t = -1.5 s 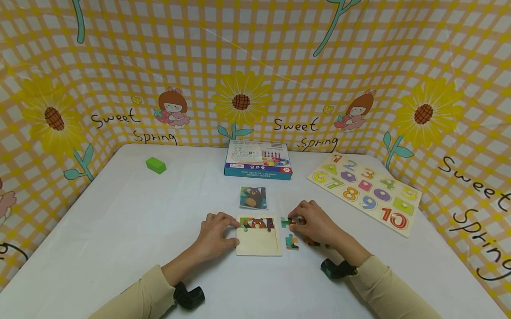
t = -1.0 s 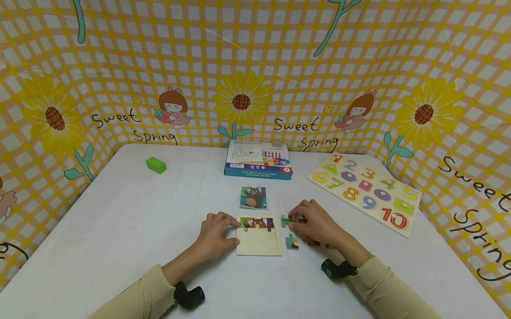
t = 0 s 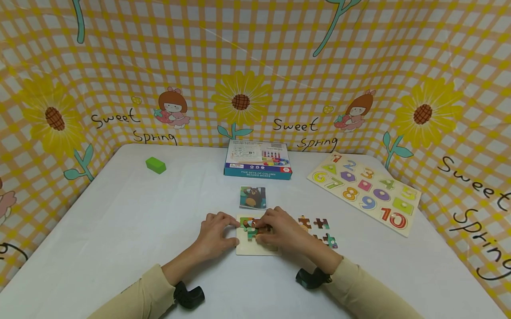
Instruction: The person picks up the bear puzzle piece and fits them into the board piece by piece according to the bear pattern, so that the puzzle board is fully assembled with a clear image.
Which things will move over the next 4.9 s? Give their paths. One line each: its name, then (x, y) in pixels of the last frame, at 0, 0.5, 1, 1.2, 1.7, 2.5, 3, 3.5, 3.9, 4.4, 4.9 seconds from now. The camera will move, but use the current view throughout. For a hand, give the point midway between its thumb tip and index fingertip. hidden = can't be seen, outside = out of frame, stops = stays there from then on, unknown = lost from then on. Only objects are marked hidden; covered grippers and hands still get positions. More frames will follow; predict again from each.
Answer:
right hand: (270, 232) (263, 232) (262, 233) (262, 232) (262, 232) (263, 232) (263, 232) (263, 233) (263, 233) (272, 226) (298, 217)

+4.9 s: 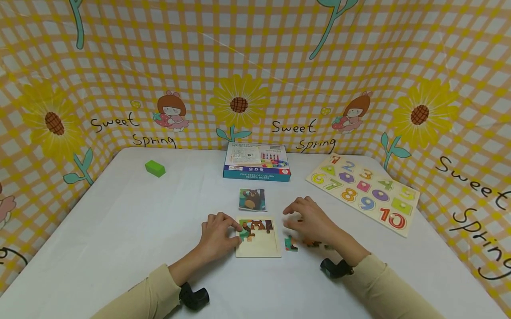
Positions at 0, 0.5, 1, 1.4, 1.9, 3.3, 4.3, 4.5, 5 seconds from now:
brown and orange bear-body jigsaw piece: (304, 224) (304, 224) (304, 224) (304, 224) (304, 224) (267, 231) (257, 235) stops
right hand: (297, 219) (314, 221) (320, 223) (320, 223) (320, 223) (285, 230) (275, 232) stops

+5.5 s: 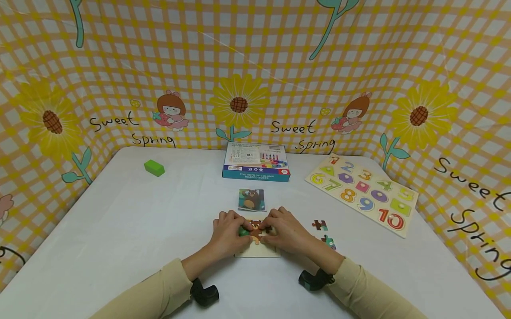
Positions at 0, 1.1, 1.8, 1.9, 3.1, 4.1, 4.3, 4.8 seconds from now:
right hand: (274, 234) (274, 234) (274, 234) (274, 234) (319, 221) (337, 224) stops

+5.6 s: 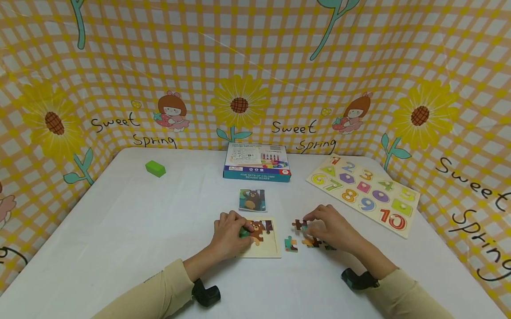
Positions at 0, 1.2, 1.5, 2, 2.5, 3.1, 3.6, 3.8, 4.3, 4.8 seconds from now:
dark brown and purple jigsaw piece: (300, 225) (269, 234) stops
left hand: (265, 234) (265, 234) (265, 234) (266, 234) (276, 233) (277, 234) (277, 234) (277, 234) (277, 233) (270, 232)
right hand: (317, 225) (285, 234) stops

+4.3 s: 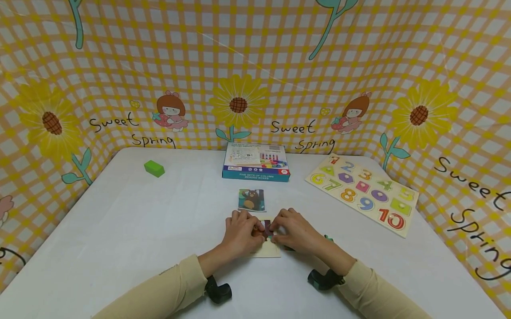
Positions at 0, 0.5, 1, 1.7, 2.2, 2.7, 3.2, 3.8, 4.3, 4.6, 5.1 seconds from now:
teal corner jigsaw piece: (290, 247) (290, 247) (290, 247) (290, 247) (290, 247) (290, 247) (290, 243) (290, 243) (282, 241) (267, 242) (249, 245)
left hand: (276, 233) (269, 232) (251, 236) (251, 242) stops
right hand: (284, 234) (284, 235) (284, 235) (284, 234) (285, 231) (299, 236) (307, 245) (307, 245) (299, 241) (285, 241) (268, 244)

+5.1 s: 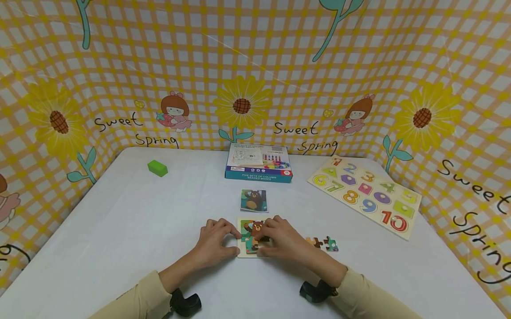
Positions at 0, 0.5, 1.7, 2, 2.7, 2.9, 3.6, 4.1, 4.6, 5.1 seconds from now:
right hand: (270, 244) (267, 245) (266, 246) (266, 246) (267, 246) (267, 247) (267, 247) (277, 240) (311, 237) (325, 242)

